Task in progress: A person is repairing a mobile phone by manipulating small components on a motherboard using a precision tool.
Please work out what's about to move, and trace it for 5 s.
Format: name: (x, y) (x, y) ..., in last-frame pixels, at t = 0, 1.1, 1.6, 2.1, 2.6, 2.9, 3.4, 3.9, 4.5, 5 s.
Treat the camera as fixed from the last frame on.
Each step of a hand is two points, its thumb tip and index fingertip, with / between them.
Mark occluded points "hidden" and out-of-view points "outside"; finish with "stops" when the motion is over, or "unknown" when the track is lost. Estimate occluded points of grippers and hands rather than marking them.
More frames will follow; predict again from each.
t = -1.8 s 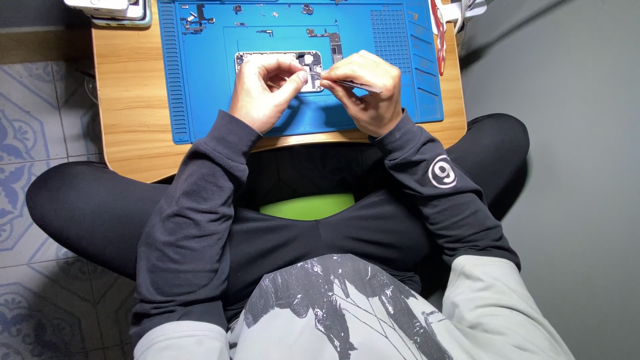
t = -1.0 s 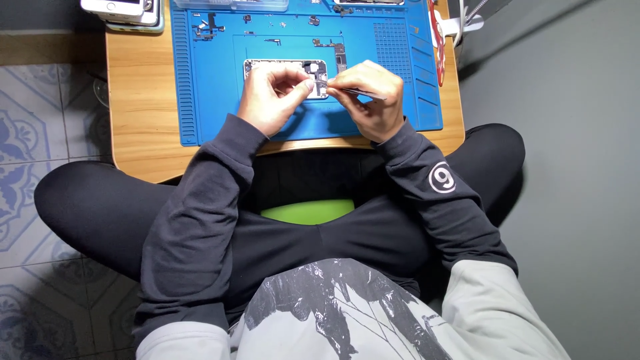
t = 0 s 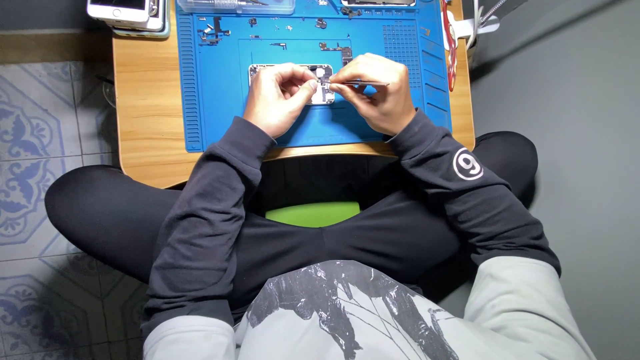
metal tweezers: (358, 83) (362, 85) (362, 81) (363, 77) (362, 80) (363, 75) (359, 69) (357, 70) (353, 74) (352, 77)
left hand: (312, 86)/(315, 87) (313, 87)/(315, 88) (314, 86)/(317, 84) (316, 90)/(318, 84) (314, 83)/(316, 85) (316, 85)/(317, 85) (317, 95)/(314, 92) (313, 100)/(310, 99) (313, 102)/(310, 94) (313, 102)/(311, 91)
right hand: (330, 88)/(332, 81) (332, 89)/(335, 84) (334, 86)/(336, 82) (336, 83)/(337, 80) (335, 85)/(336, 81) (337, 80)/(337, 79) (341, 73)/(340, 72) (339, 76)/(338, 77) (336, 82)/(336, 80) (334, 85)/(335, 82)

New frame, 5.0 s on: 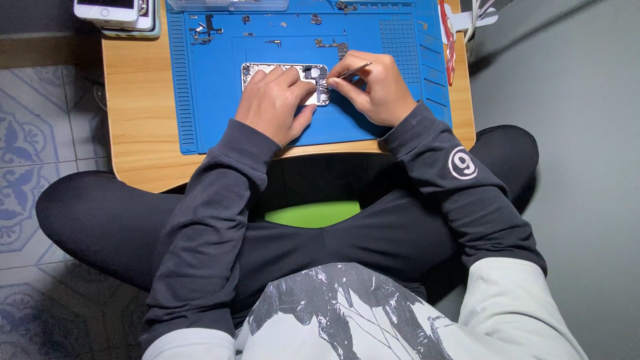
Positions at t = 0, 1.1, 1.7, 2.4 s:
metal tweezers: (348, 73) (349, 73) (417, 35) hidden
right hand: (330, 82)/(331, 79) (331, 81)/(332, 77) (389, 27)/(389, 19) (414, 27)/(413, 13)

